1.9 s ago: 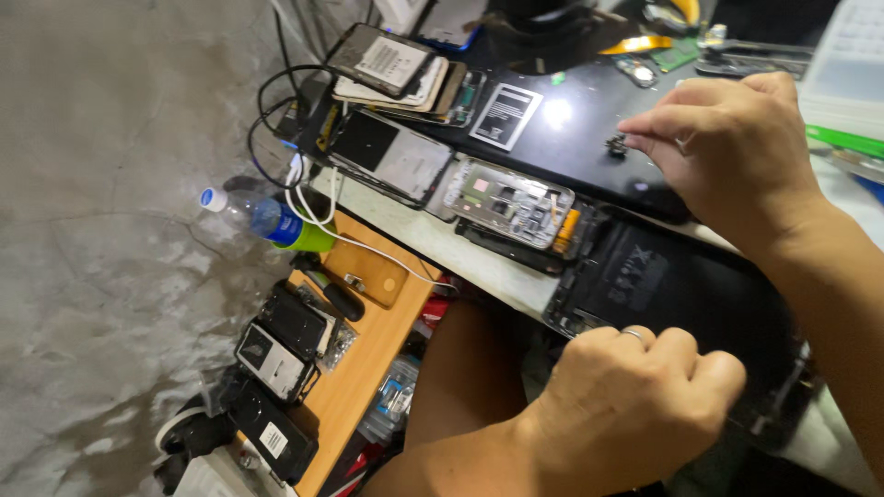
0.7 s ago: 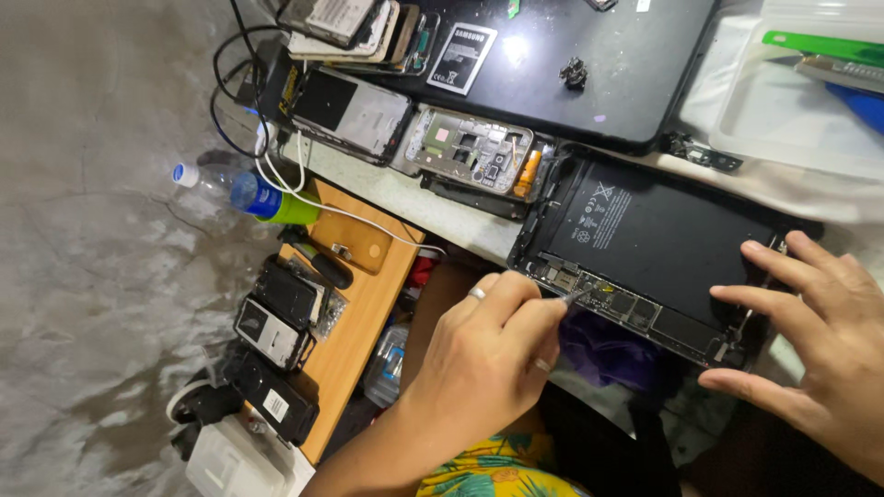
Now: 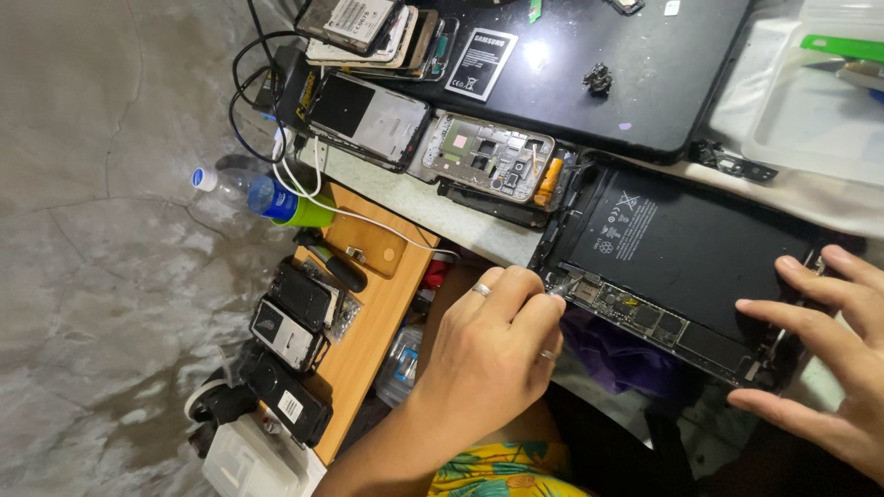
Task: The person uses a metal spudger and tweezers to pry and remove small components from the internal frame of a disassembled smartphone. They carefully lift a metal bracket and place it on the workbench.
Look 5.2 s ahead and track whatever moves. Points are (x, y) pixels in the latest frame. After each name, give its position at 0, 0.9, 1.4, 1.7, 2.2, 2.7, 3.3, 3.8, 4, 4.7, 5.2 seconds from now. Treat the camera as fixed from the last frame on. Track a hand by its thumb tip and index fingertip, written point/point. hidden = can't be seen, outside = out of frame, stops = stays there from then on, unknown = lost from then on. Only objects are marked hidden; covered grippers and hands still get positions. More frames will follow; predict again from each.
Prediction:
silver precision screwdriver with red cap: (555, 293) (534, 283) (513, 296) (561, 316) (647, 355) (656, 360) (647, 370) (651, 359) (649, 370) (639, 371) (630, 314)
left hand: (552, 332)/(555, 308) (528, 316)/(531, 296) (514, 331)/(506, 319) (553, 349)/(556, 329) (636, 372)/(645, 367) (640, 390)/(652, 372) (630, 390)/(634, 386) (635, 388)/(644, 377) (638, 396)/(639, 389) (622, 393)/(622, 390) (620, 327)/(617, 316)

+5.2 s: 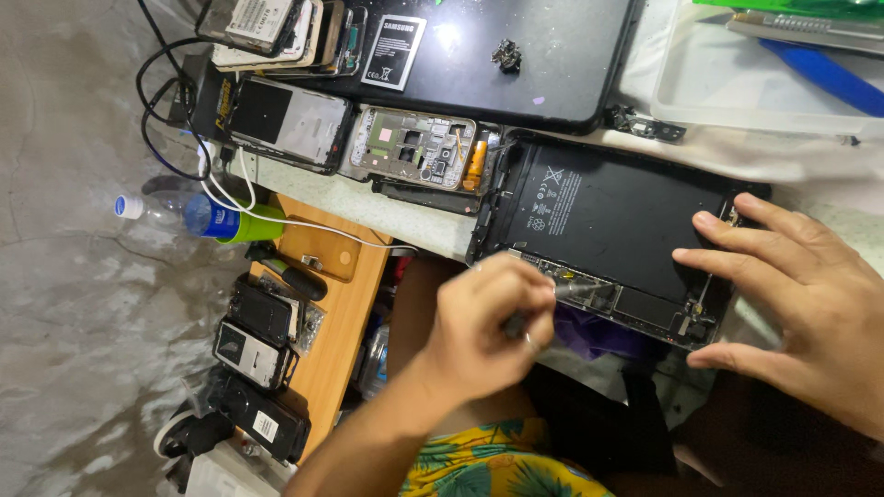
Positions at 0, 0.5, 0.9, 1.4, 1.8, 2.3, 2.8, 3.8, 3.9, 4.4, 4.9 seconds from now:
opened black tablet: (616, 239) (634, 236) (672, 171) (673, 157) (714, 177) (695, 166) (716, 151) (718, 146) (728, 152) (719, 170) (663, 180)
silver precision screwdriver with red cap: (555, 291) (500, 253) (494, 170) (502, 138) (575, 179) (654, 113) (775, 6) outside (774, 0) (580, 97) (393, 172)
left hand: (548, 306)/(542, 295) (497, 254)/(482, 239) (506, 169)/(491, 156) (519, 136)/(505, 120) (562, 172)/(553, 159) (574, 164)/(571, 151) (588, 143)/(583, 130) (584, 132)/(577, 120) (589, 136)/(583, 126) (524, 169)/(506, 150) (426, 206)/(411, 174)
right hand: (692, 356)/(686, 249) (743, 327)/(735, 250) (835, 208)/(767, 187) (864, 167)/(786, 168) outside/(830, 178) outside/(833, 170) (845, 212)/(857, 161) (830, 202)/(838, 162) (835, 193)/(847, 168) (874, 192)/(818, 187) (805, 211)/(759, 212)

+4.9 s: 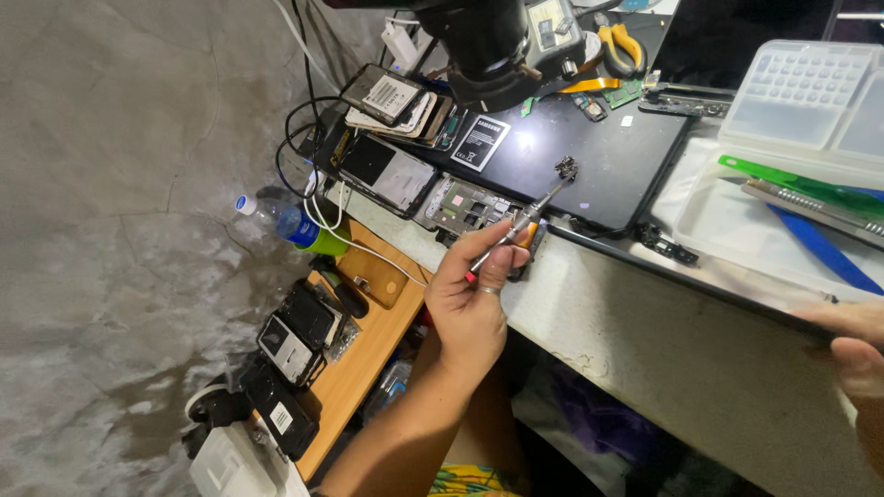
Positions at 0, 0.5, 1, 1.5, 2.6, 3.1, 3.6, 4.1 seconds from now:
opened black tablet: (687, 286) (673, 357) (676, 345) stops
silver precision screwdriver with red cap: (519, 226) (540, 242) (719, 193) (785, 240) stops
clear plastic tool box with hinged lid: (794, 166) (794, 166) (794, 166) outside outside outside outside outside
left hand: (509, 253)/(504, 229) (535, 258)/(517, 259) (706, 211)/(692, 203) (866, 151)/(862, 139) outside outside outside outside
right hand: (804, 346)/(768, 339) (765, 465)/(762, 390) (703, 483)/(718, 397) (639, 349)/(684, 351) (776, 268)/(787, 237) (774, 261)/(794, 233) (765, 267)/(791, 237) (762, 269)/(790, 236)

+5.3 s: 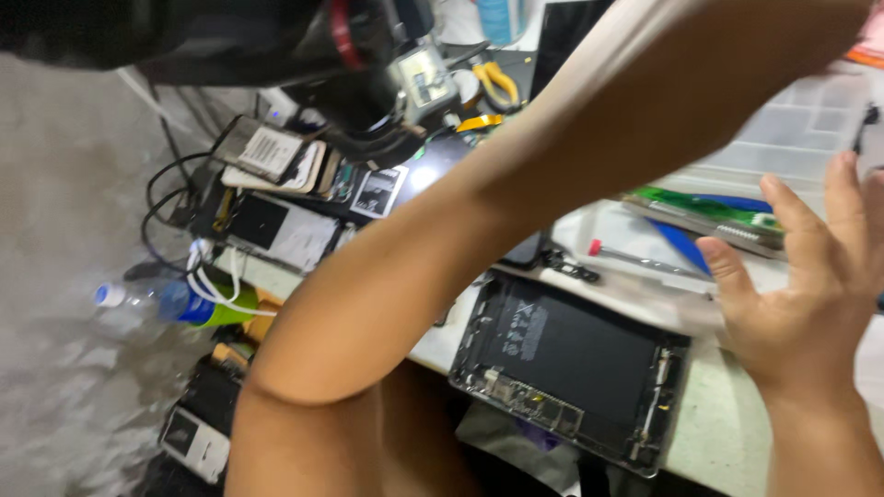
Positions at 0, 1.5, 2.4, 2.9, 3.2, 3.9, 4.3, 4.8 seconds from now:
opened black tablet: (570, 370) (613, 277) (623, 295) (623, 297) (586, 319) (635, 292) (629, 313) (629, 318)
clear plastic tool box with hinged lid: (746, 193) (664, 157) stops
thin metal pin: hidden (428, 310) hidden hidden (439, 303) (485, 232) (487, 245) (533, 231)
left hand: (755, 88)/(760, 69) (413, 311)/(404, 285) (473, 265)/(485, 242) (469, 261)/(482, 241) (433, 301)/(427, 293) (478, 232)/(473, 221) (473, 242)/(468, 232) (517, 229)/(518, 216)
right hand: (707, 241)/(770, 199) (679, 313)/(682, 294) (675, 331)/(701, 304) (682, 335)/(694, 311) (673, 385)/(676, 359) (705, 309)/(714, 292) (697, 308)/(710, 294) (690, 313)/(706, 302)

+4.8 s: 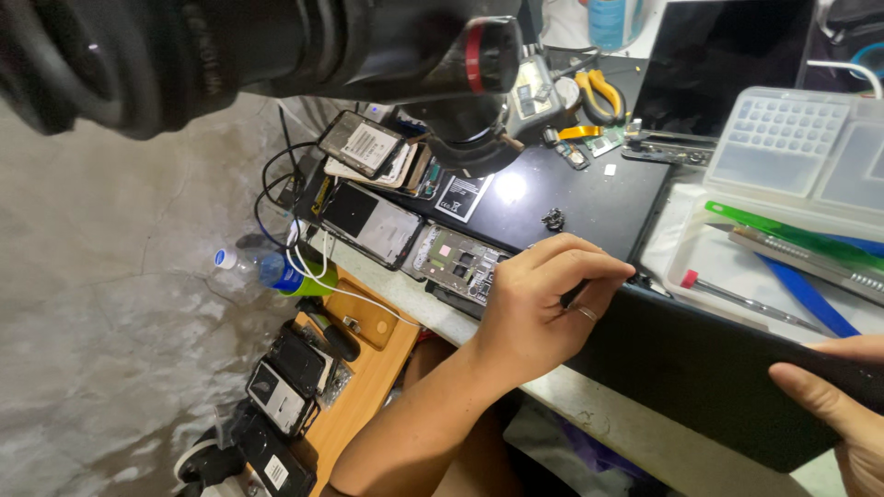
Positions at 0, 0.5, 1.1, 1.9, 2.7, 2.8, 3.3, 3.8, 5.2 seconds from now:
opened black tablet: (711, 370) (713, 370) (720, 366) (713, 359) (721, 362) (720, 355) stops
left hand: (615, 275)/(621, 265) (616, 273)/(626, 262) (623, 288)/(636, 280) (599, 298)/(589, 310) (584, 312)/(610, 310) (584, 313)/(609, 308) (616, 274)/(634, 270) (819, 215)/(827, 222) (608, 335)/(590, 333)
right hand: (785, 376)/(804, 366) (786, 379)/(807, 362) (784, 384)/(793, 367) (784, 388)/(795, 375) (792, 389)/(797, 383) (792, 387)/(800, 384) (781, 379)/(804, 370) (764, 400)/(796, 388) (773, 384)/(804, 372)

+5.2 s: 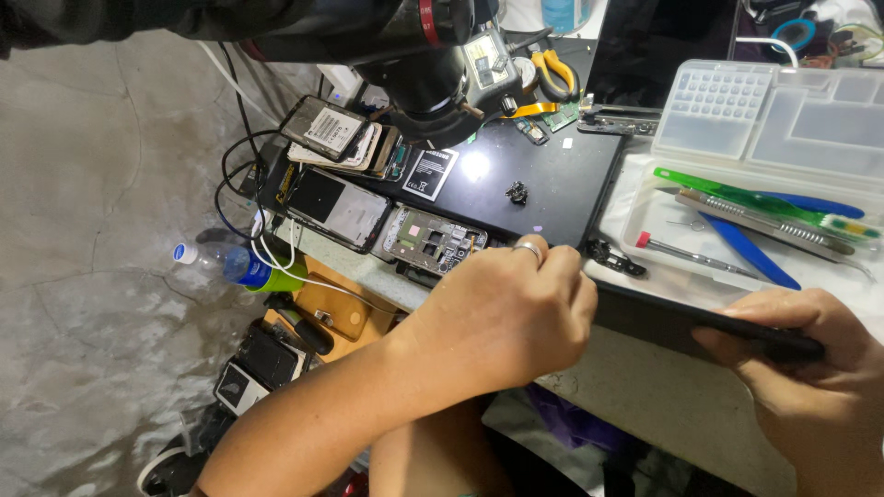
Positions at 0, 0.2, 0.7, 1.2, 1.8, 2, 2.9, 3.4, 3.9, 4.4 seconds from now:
opened black tablet: (663, 318) (669, 315) (672, 321) (611, 378) (607, 369) (608, 351) (607, 356) (606, 354) (625, 352) (624, 353)
left hand: (560, 297)/(543, 296) (563, 298)/(543, 304) (529, 269)/(536, 253) (534, 244)/(531, 238) (542, 264)/(562, 250) (487, 319)/(493, 303) (508, 382)/(496, 359) (504, 353)/(496, 345) (524, 343)/(516, 336) (514, 350)/(503, 344)
right hand: (716, 338)/(742, 323) (715, 333)/(745, 325) (717, 339)/(744, 329) (692, 468)/(696, 450) (667, 461)/(640, 435) (646, 455)/(618, 415) (588, 381)/(601, 372) (575, 414)/(579, 379) (581, 408)/(594, 373) (585, 410)/(597, 373)

